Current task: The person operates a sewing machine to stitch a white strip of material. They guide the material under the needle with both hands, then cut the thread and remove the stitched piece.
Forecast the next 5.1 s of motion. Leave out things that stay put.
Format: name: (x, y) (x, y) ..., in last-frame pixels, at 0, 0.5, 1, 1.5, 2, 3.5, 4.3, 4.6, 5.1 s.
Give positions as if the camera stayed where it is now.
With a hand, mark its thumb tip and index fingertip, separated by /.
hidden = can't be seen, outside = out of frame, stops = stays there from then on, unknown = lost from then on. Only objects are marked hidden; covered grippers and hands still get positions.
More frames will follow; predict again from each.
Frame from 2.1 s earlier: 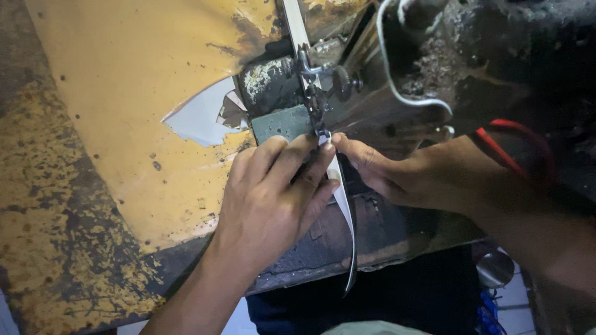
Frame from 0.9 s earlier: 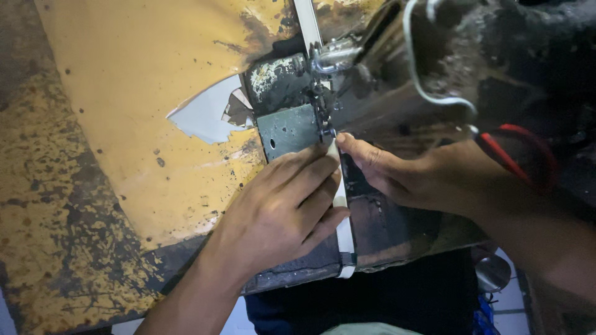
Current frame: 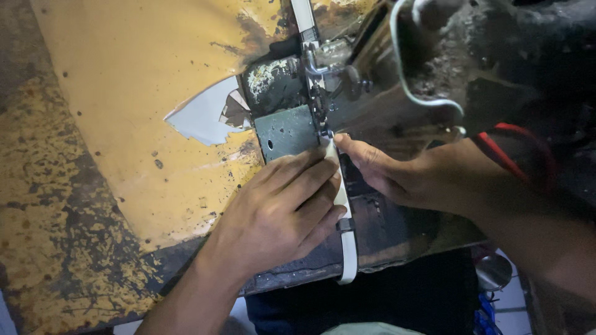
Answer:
long white strip with black backing: (332, 154) (332, 154) (332, 153) (337, 170) (337, 163) (336, 163) (333, 157) stops
left hand: (340, 213)/(334, 186) (341, 213)/(333, 188) (341, 212)/(332, 184) (338, 199)/(330, 158) (342, 223)/(336, 186) (341, 199)/(335, 167) (351, 229)/(334, 198) (348, 228)/(334, 202) (345, 225)/(335, 200)
right hand: (365, 162)/(353, 130) (358, 170)/(342, 144) (364, 167)/(345, 143) (365, 169)/(343, 146) (366, 170)/(345, 145) (372, 179)/(348, 148) (367, 173)/(341, 144) (371, 172)/(345, 145) (369, 170)/(339, 143)

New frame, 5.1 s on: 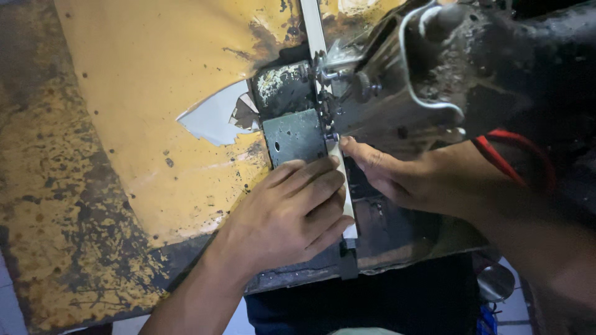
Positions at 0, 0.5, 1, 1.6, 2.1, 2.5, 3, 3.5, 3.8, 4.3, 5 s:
long white strip with black backing: (336, 154) (335, 154) (336, 154) (336, 153) (334, 154) (334, 153) (338, 155) (337, 156) (340, 169) (336, 159) (337, 160)
left hand: (347, 224)/(337, 199) (346, 222)/(336, 198) (322, 237)/(338, 196) (330, 228)/(342, 202) (344, 218)/(347, 203) (344, 212)/(351, 192) (351, 210)/(341, 180) (346, 197)/(336, 162) (341, 193)/(334, 157) (345, 202)/(338, 180) (345, 217)/(334, 190)

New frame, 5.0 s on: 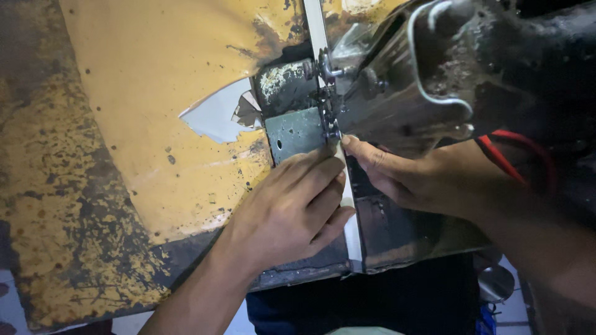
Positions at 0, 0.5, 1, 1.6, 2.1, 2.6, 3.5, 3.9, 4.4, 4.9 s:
left hand: (348, 214)/(337, 187) (340, 212)/(336, 196) (336, 206)/(336, 194) (335, 207)/(339, 187) (336, 213)/(345, 192) (344, 208)/(343, 184) (346, 202)/(345, 176) (348, 198)/(341, 159) (344, 193)/(336, 158) (350, 215)/(340, 182)

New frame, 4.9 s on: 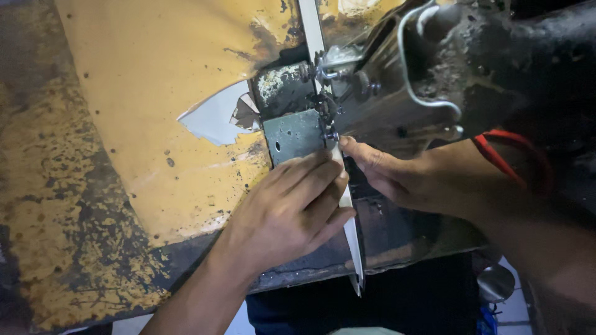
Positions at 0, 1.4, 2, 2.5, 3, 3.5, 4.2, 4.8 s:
left hand: (349, 215)/(338, 182) (343, 217)/(335, 185) (328, 197)/(333, 177) (325, 204)/(334, 179) (331, 206)/(341, 187) (341, 199)/(350, 175) (347, 197)/(342, 164) (341, 192)/(336, 155)

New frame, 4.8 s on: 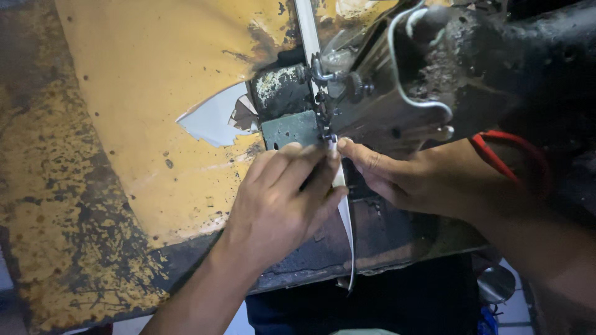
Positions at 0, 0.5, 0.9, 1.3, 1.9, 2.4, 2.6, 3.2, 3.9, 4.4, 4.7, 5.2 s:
left hand: (338, 193)/(333, 157) (344, 207)/(330, 163) (341, 206)/(331, 160) (342, 214)/(334, 161) (338, 206)/(335, 165) (322, 201)/(335, 167) (317, 205)/(336, 169) (327, 202)/(336, 184) (335, 197)/(351, 176) (349, 200)/(338, 174) (343, 196)/(335, 162) (337, 194)/(333, 160)

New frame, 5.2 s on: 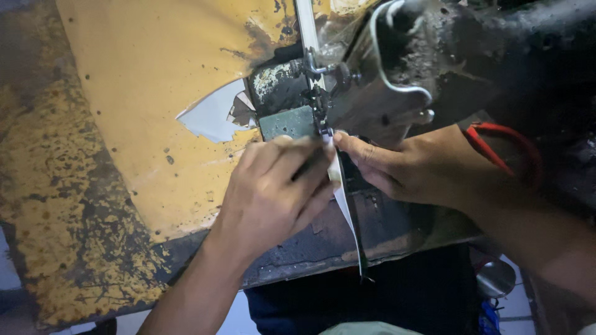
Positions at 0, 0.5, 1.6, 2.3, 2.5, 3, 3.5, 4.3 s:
long white strip with black backing: (333, 164) (328, 152) (324, 147) (325, 146) (326, 144) (328, 145) (335, 162) (331, 151)
left hand: (333, 187)/(329, 153) (340, 210)/(330, 180) (337, 218)/(328, 196) (342, 223)/(330, 196) (342, 216)/(330, 190) (340, 201)/(325, 177) (340, 196)/(323, 152) (344, 207)/(328, 171)
right hand: (366, 169)/(333, 136) (360, 157)/(337, 135) (357, 157)/(330, 134) (354, 157)/(330, 132) (354, 155)/(332, 133) (357, 159)/(335, 134) (363, 162)/(339, 136) (360, 163)/(340, 140)

